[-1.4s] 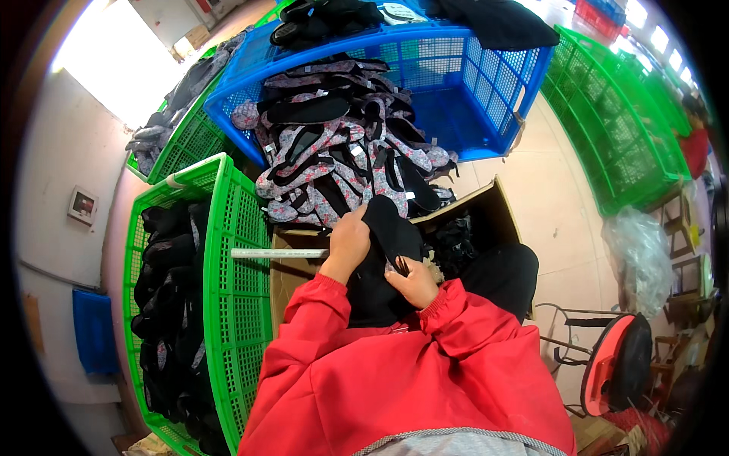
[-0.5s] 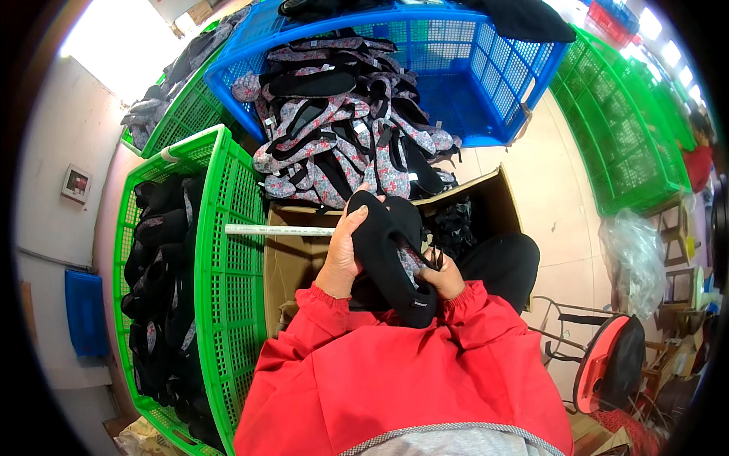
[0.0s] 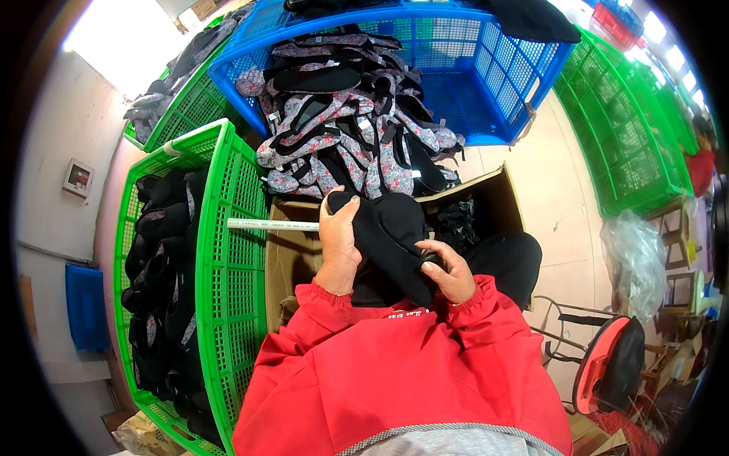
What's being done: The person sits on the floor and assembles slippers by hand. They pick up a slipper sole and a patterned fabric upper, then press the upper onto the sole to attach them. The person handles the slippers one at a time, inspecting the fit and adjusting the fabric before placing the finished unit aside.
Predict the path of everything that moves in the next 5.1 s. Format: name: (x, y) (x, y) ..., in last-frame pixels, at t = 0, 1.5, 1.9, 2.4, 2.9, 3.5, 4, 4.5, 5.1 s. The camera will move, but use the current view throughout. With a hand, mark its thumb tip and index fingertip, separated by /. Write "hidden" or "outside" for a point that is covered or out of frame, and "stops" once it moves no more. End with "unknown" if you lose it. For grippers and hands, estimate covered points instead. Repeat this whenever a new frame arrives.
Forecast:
black slipper: (382, 249) (424, 253) (433, 260) (432, 261) (425, 269) (424, 275) stops
small thread snips: (431, 259) (473, 237) (476, 231) hidden hidden hidden hidden hidden hidden
left hand: (356, 199)/(344, 187) (394, 215)/(412, 222) (408, 223)/(411, 249) (412, 226)/(421, 225) (403, 214)/(417, 216) (396, 215)/(410, 217) (398, 217)/(419, 221) stops
right hand: (428, 263)/(424, 247) (458, 230)/(450, 227) (467, 221)/(454, 220) (458, 221)/(447, 226) (441, 214)/(433, 225) (444, 221)/(438, 237) stops

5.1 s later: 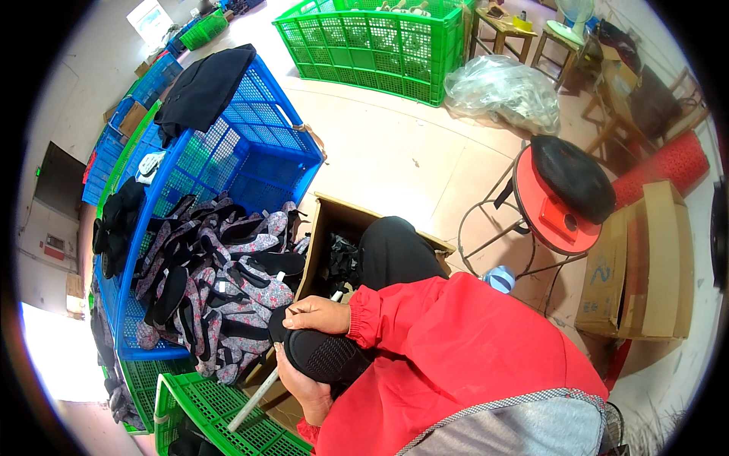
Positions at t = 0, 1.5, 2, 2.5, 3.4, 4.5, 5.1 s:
black slipper: (325, 355) (324, 356) (324, 355) (324, 354) (330, 353) (299, 350) (300, 352)
left hand: (273, 347)/(288, 329) (273, 347)/(290, 331) (273, 347)/(289, 330) (274, 348)/(288, 332) (288, 349)/(297, 341) (318, 349)/(315, 361) (313, 340)/(314, 326)
right hand: (284, 323)/(302, 330) (283, 324)/(301, 330) (283, 323)/(301, 329) (283, 323)/(299, 330) (294, 319)/(302, 328) (304, 299)/(297, 306) (310, 308)/(305, 313)

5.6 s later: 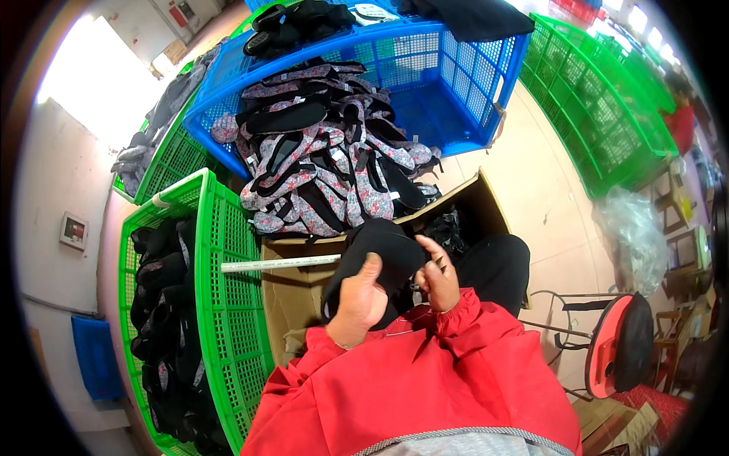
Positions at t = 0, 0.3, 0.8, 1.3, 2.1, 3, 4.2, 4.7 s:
black slipper: (382, 262) (362, 263) (386, 238) (393, 238) (403, 237) (145, 234) (157, 246) (157, 246)
small thread snips: (440, 263) (404, 287) hidden hidden hidden (434, 265) (436, 270) (429, 269)
left hand: (369, 254)/(383, 240) (316, 248)/(332, 234) (375, 257)/(388, 251) (414, 297)/(399, 292) (418, 296)/(406, 287) (177, 223)/(147, 220) (281, 188)/(279, 184) (269, 188)/(262, 186)
right hand: (421, 263)/(415, 240) (399, 296)/(379, 263) (411, 266)/(389, 264) (423, 256)/(399, 259) (429, 257)/(405, 265) (442, 250)/(431, 251) (443, 257)/(437, 258) (435, 257)/(430, 258)

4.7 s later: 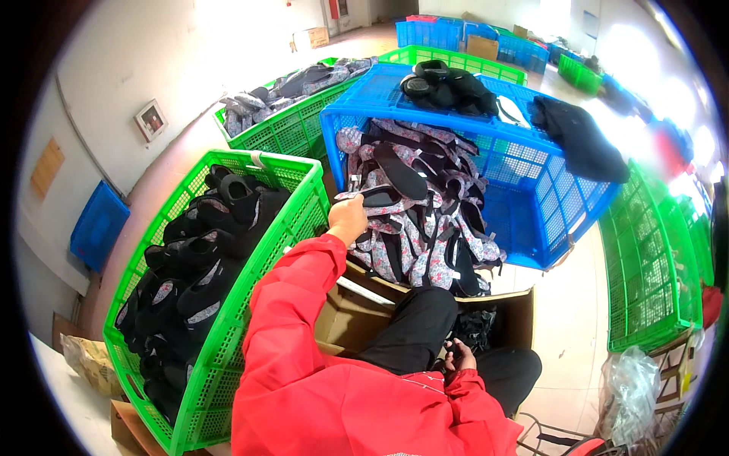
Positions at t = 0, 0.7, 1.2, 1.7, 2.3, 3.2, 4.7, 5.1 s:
floral patterned slipper: (382, 199) (407, 219) (379, 338) (414, 361) (414, 361) (405, 356) (408, 357) (415, 362)
small thread snips: (451, 349) (449, 345) (451, 348) (454, 347) (478, 348) (496, 351) (464, 350) (471, 355)
left hand: (364, 211)/(358, 206) (381, 206)/(368, 205) (419, 312)/(424, 312) (435, 345)/(437, 348) (434, 343)/(440, 342) (458, 335)/(456, 335) (463, 299)/(463, 302) (471, 321)/(468, 322)
right hand: (462, 341)/(457, 340) (459, 342)/(454, 337) (456, 346)/(445, 342) (466, 345)/(451, 340) (463, 341)/(465, 346) (480, 348)/(476, 343) (452, 348)/(451, 341) (467, 348)/(464, 346)

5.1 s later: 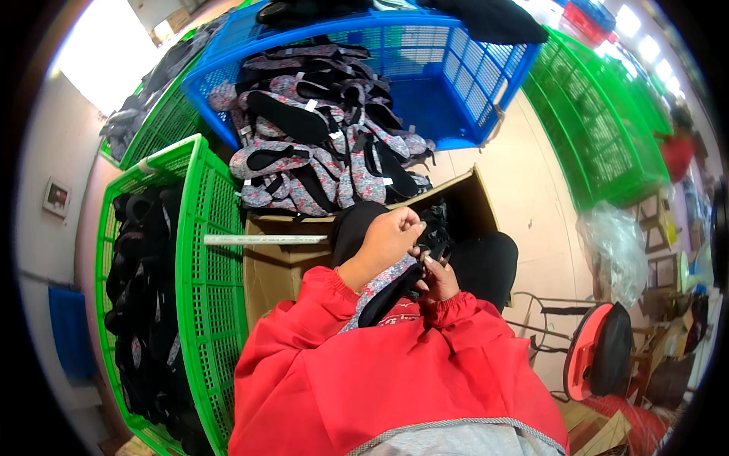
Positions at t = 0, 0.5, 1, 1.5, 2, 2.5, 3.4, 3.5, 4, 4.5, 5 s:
small thread snips: (436, 261) (461, 248) (476, 249) (419, 267) (419, 261) (418, 259) (419, 260) (419, 259) (451, 247) (446, 252) (438, 250)
left hand: (419, 226)/(417, 228) (422, 264)/(414, 259) (418, 250)/(416, 256) (418, 244)/(414, 250) (420, 245)/(415, 250) (420, 245)/(414, 251) (422, 244)/(416, 251) (422, 245)/(417, 251) (415, 236)/(414, 219) (417, 254)/(427, 238) (416, 252)/(415, 240)
right hand: (428, 255)/(424, 255) (447, 242)/(440, 243) (480, 240)/(456, 238) (428, 267)/(421, 269) (422, 261)/(419, 265) (422, 260)/(419, 265) (422, 260)/(420, 264) (423, 259)/(420, 264) (449, 251)/(441, 245) (440, 261)/(430, 254) (432, 257)/(425, 252)

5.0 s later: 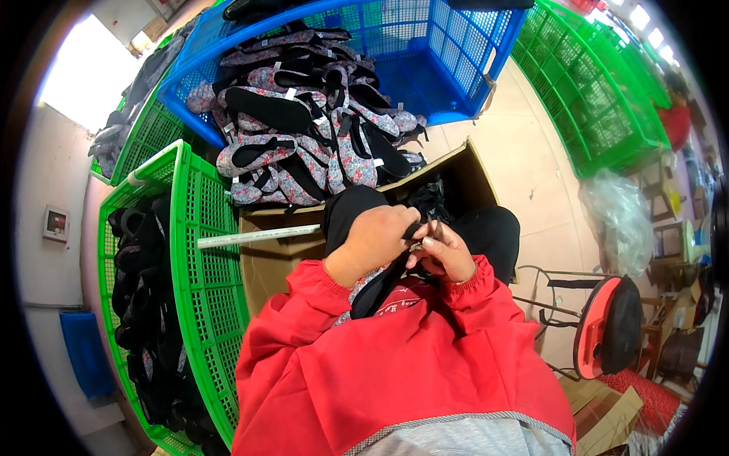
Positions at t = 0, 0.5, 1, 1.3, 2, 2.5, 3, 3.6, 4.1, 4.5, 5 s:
small thread snips: (433, 233) (426, 254) (410, 269) (408, 269) (402, 260) (401, 258) (411, 276) (417, 271) (420, 264) (411, 267) (410, 266)
left hand: (410, 235)/(408, 224) (393, 269)/(391, 258) (385, 255)/(383, 252) (385, 257)/(383, 253) (386, 261)/(385, 257) (387, 261)/(387, 258) (394, 232)/(395, 229) (388, 202)/(397, 194) (399, 255)/(405, 246) (393, 254)/(399, 246) (393, 253)/(398, 246)
right hand: (427, 240)/(419, 235) (438, 247)/(422, 248) (417, 264)/(407, 262) (415, 259)/(407, 260) (411, 257)/(406, 261) (411, 256)/(406, 260) (420, 275)/(407, 273) (424, 275)/(411, 265) (425, 268)/(418, 254) (412, 276)/(408, 262) (410, 272)/(407, 261)

